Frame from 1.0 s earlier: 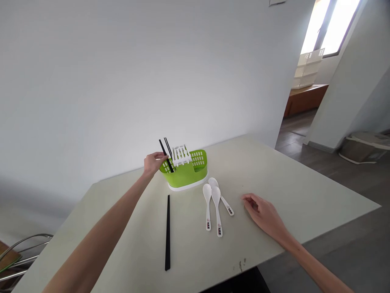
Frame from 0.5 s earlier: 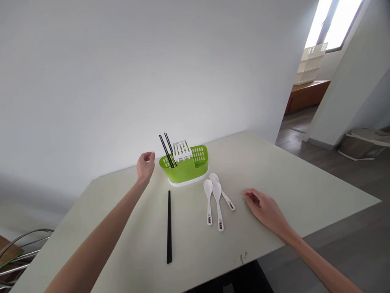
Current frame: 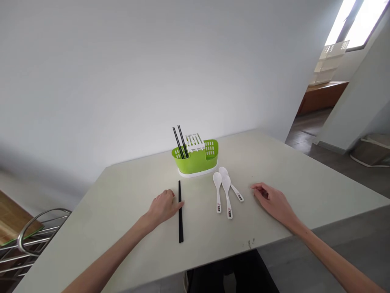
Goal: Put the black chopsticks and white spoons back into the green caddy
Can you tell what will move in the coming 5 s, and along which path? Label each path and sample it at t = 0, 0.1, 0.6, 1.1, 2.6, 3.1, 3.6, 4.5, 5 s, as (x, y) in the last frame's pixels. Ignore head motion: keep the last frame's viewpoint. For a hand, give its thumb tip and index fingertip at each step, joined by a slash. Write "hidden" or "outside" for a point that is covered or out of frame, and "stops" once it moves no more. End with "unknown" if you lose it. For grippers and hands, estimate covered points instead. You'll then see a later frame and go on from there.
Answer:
pair of black chopsticks: (180, 212) (176, 212) (161, 187) (175, 191) (146, 139) (168, 144) (172, 143) stops
left hand: (181, 201)/(174, 202) (175, 203)/(173, 204) (164, 187)/(163, 188) (180, 192)/(183, 193) (147, 136)/(145, 139) (174, 146)/(169, 147) (177, 145)/(172, 146) (137, 198)/(134, 191) (137, 200)/(135, 192)
right hand: (254, 190)/(251, 190) (254, 190)/(251, 190) (252, 188)/(250, 188) (194, 210)/(187, 216) (269, 186)/(270, 176) (265, 185)/(263, 177) (265, 185)/(262, 179) (231, 174)/(234, 176) (228, 169)/(234, 172)

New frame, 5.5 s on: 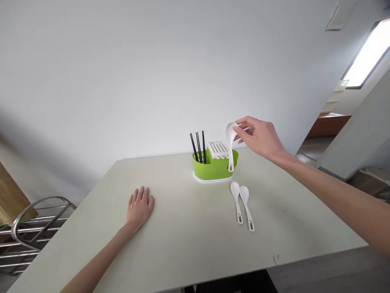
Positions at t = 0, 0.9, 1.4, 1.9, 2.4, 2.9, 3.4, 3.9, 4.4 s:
white spoon: (231, 145) (192, 155) (195, 154) (198, 156) stops
white spoon: (247, 208) (247, 208) (247, 208) (247, 208) (247, 208) (251, 208) (218, 141) (203, 157) (204, 158)
right hand: (233, 128)/(233, 128) (194, 153)/(193, 152) (195, 158)/(194, 154) (238, 182)/(233, 183) (250, 189)/(248, 185) (245, 189)/(247, 193) (223, 126)/(220, 127) (209, 157)/(204, 161) (204, 154)/(203, 153)

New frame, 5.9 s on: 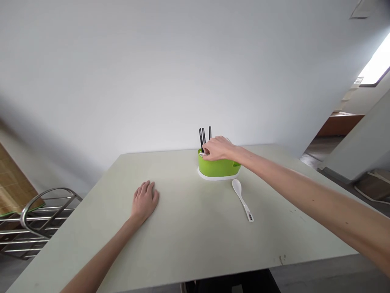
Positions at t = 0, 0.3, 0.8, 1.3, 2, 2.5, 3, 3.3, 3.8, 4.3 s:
white spoon: (205, 154) (207, 155) (212, 157) stops
white spoon: (242, 200) (242, 200) (242, 200) (243, 198) (214, 149) (210, 147) (203, 154) stops
left hand: (155, 191)/(154, 184) (155, 191)/(154, 183) (155, 190)/(154, 183) (155, 189)/(154, 182) (155, 190)/(155, 183) (155, 191)/(154, 184) (155, 191)/(155, 184) (155, 191)/(155, 184) (154, 190)/(154, 182) (175, 191)/(166, 182)
right hand: (206, 155)/(209, 156) (204, 158)/(208, 155) (217, 144)/(216, 148) (237, 186)/(239, 183) (211, 141)/(208, 139) (209, 141)/(208, 141) (205, 156)/(205, 156) (201, 160)/(206, 159) (262, 178)/(255, 173) (262, 192)/(259, 183)

